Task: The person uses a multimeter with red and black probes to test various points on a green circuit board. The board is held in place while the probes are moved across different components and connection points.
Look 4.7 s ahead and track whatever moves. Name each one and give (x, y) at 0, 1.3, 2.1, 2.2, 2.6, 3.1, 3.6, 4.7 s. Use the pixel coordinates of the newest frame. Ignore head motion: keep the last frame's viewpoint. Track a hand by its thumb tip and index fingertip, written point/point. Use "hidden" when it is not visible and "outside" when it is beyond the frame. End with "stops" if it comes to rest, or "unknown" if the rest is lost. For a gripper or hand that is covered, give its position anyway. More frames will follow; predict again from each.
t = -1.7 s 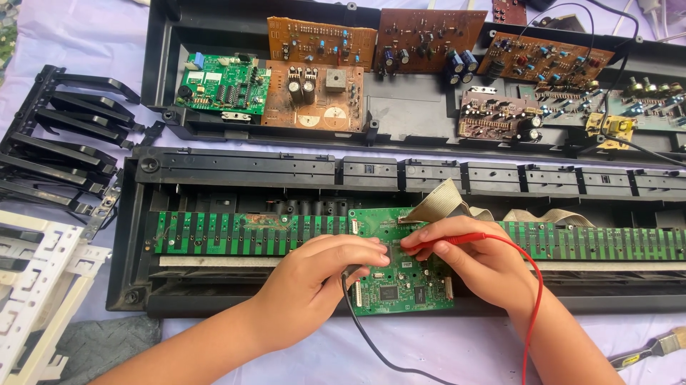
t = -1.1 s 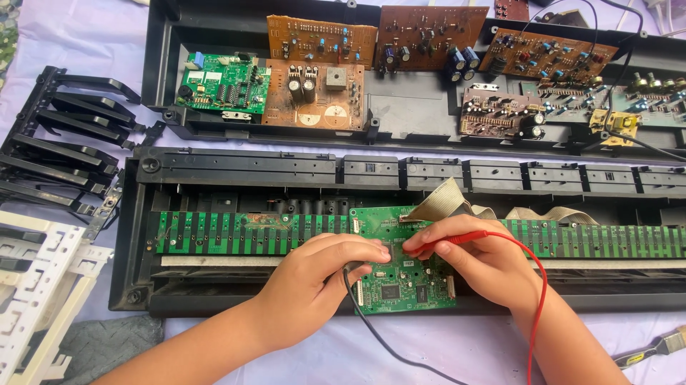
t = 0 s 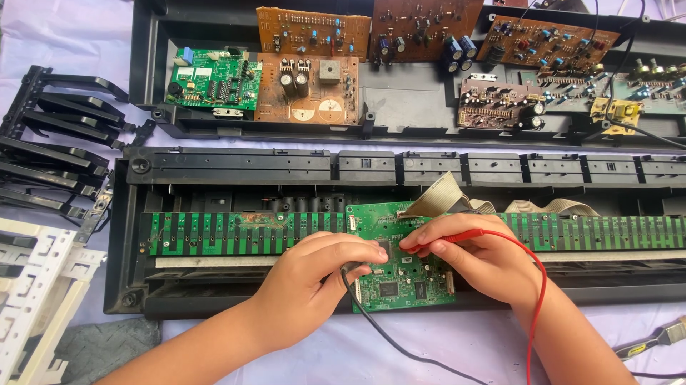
red multimeter probe: (454, 237) (453, 238) (455, 239) (455, 238) (452, 237) (454, 238) (457, 242) (460, 261)
black multimeter probe: (352, 266) (352, 263) (359, 282) (357, 279) (353, 276) (357, 284) (356, 288) (364, 302)
left hand: (362, 267)/(381, 261) (347, 262)/(382, 254) (357, 272)/(386, 272) (367, 278)/(386, 269) (366, 271)/(382, 266) (359, 273)/(384, 274) (353, 270)/(382, 278) (362, 282)/(386, 288)
right hand: (432, 241)/(415, 244) (432, 241)/(415, 244) (435, 241)/(418, 246) (433, 241)/(417, 245) (430, 239)/(412, 244) (434, 242)/(417, 246) (433, 245)/(419, 253) (432, 270)/(413, 274)

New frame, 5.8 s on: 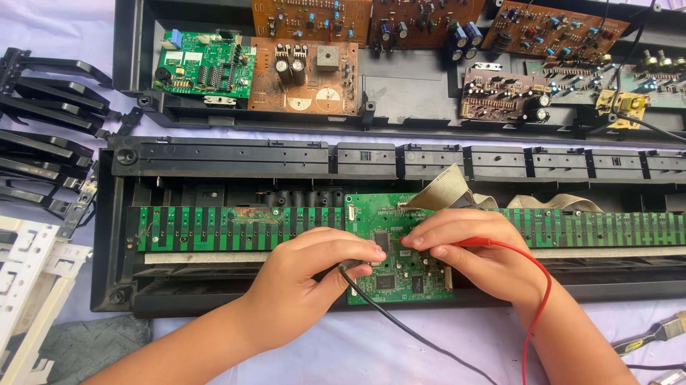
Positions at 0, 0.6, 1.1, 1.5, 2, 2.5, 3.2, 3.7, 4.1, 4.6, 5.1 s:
black multimeter probe: (350, 264) (347, 254) (360, 288) (359, 287) (358, 288) (355, 285) (355, 283) (355, 285) (353, 281) (356, 282) (358, 291)
left hand: (360, 265)/(378, 259) (362, 256)/(378, 245) (357, 269)/(385, 276) (356, 269)/(386, 277) (353, 269)/(386, 277) (352, 266)/(384, 273) (363, 271)/(385, 273) (364, 272)/(385, 275) (353, 271)/(385, 272) (368, 279)/(384, 275) (355, 276)/(385, 278)

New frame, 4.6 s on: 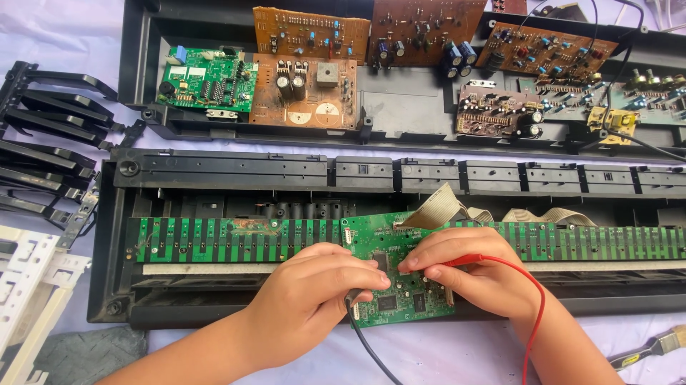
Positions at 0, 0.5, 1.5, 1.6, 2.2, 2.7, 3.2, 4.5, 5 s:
black multimeter probe: (353, 295) (354, 304) (354, 302) (355, 304) (355, 304) (358, 309) (357, 309) (341, 291) (342, 287)
left hand: (365, 292)/(380, 288) (352, 289)/(381, 291) (355, 288)/(382, 292) (356, 289)/(383, 291) (358, 290)/(383, 295) (359, 294)/(389, 301) (357, 294)/(386, 299) (346, 276)/(372, 280) (354, 280)/(372, 280)
right hand: (426, 269)/(411, 270) (426, 270)/(412, 270) (426, 269)/(411, 270) (426, 266)/(410, 268) (430, 262)/(413, 263) (422, 285)/(406, 283) (422, 278)/(409, 279) (429, 259)/(412, 266) (428, 257)/(407, 257)

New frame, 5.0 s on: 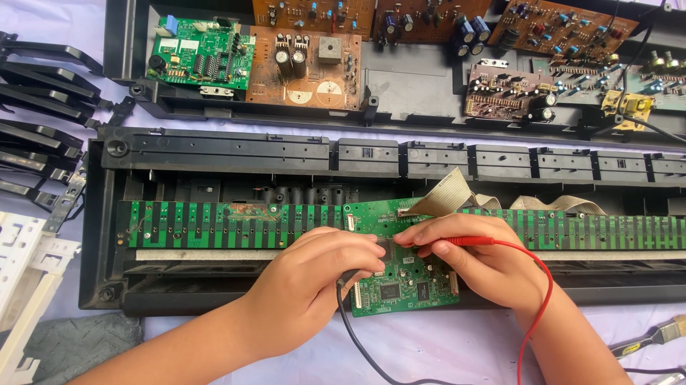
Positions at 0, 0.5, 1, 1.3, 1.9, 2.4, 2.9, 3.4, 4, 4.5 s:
red multimeter probe: (461, 242) (479, 237) (468, 238) (471, 236) (473, 233) (473, 235) (471, 238) (474, 238) (473, 233) (478, 233)
black multimeter probe: (346, 276) (337, 262) (345, 267) (346, 267) (348, 268) (348, 269) (348, 271) (350, 274) (356, 293) (364, 308)
square green circuit board with chips: (401, 257) (402, 256) (402, 256) (401, 256) (401, 256) (401, 256) (402, 258) (412, 266) (414, 269) (419, 274)
left hand: (359, 269)/(378, 270) (353, 259)/(367, 254) (358, 268)/(372, 262) (358, 268)/(370, 262) (359, 269)/(371, 263) (359, 270)/(373, 265) (362, 270)/(373, 266) (363, 278)/(376, 269) (372, 284)/(387, 278) (360, 292)/(386, 280)
right hand: (436, 245)/(413, 246) (456, 235)/(436, 229) (444, 237)/(423, 235) (448, 235)/(427, 231) (450, 234)/(438, 235) (448, 234)/(440, 241) (446, 236)/(434, 243) (450, 235)/(432, 242) stops

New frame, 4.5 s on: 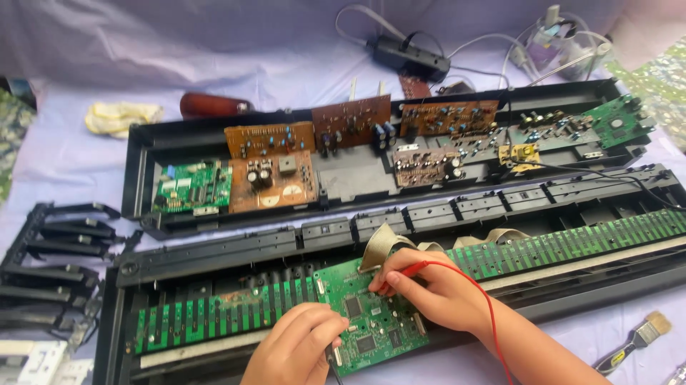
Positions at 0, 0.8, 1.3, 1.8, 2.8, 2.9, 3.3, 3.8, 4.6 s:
black multimeter probe: (329, 352) hidden hidden hidden hidden hidden hidden (336, 370) (332, 366)
left hand: (323, 338)/(345, 325) (346, 342)/(355, 330) (347, 340)/(356, 329) (347, 345)/(358, 329) (348, 342)/(357, 329) (346, 341)/(358, 329) (348, 344)/(360, 331) (336, 342)/(349, 336) (330, 339)/(346, 327)
right hand: (388, 275)/(377, 288) (388, 272)/(376, 288) (388, 273)/(376, 288) (389, 273)/(377, 287) (389, 273)/(377, 288) (388, 272)/(377, 289) (389, 272)/(377, 289) (388, 276)/(377, 292) (384, 291)/(380, 301)

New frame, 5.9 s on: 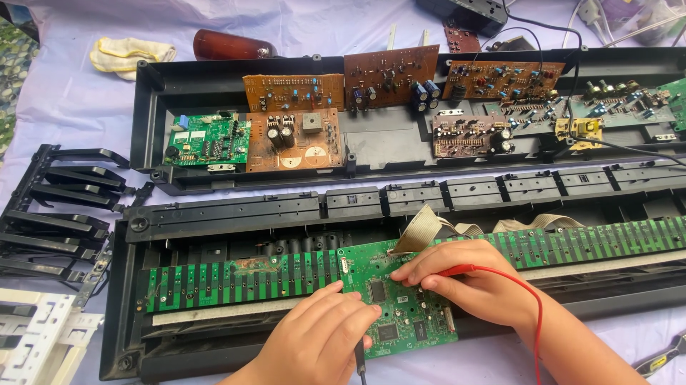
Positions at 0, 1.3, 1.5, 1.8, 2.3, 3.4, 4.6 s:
right hand: (423, 278)/(413, 286) (425, 268)/(411, 274) (427, 265)/(414, 274) (421, 279)/(409, 283) (424, 270)/(414, 279) (426, 269)/(415, 278) (423, 275)/(412, 284)

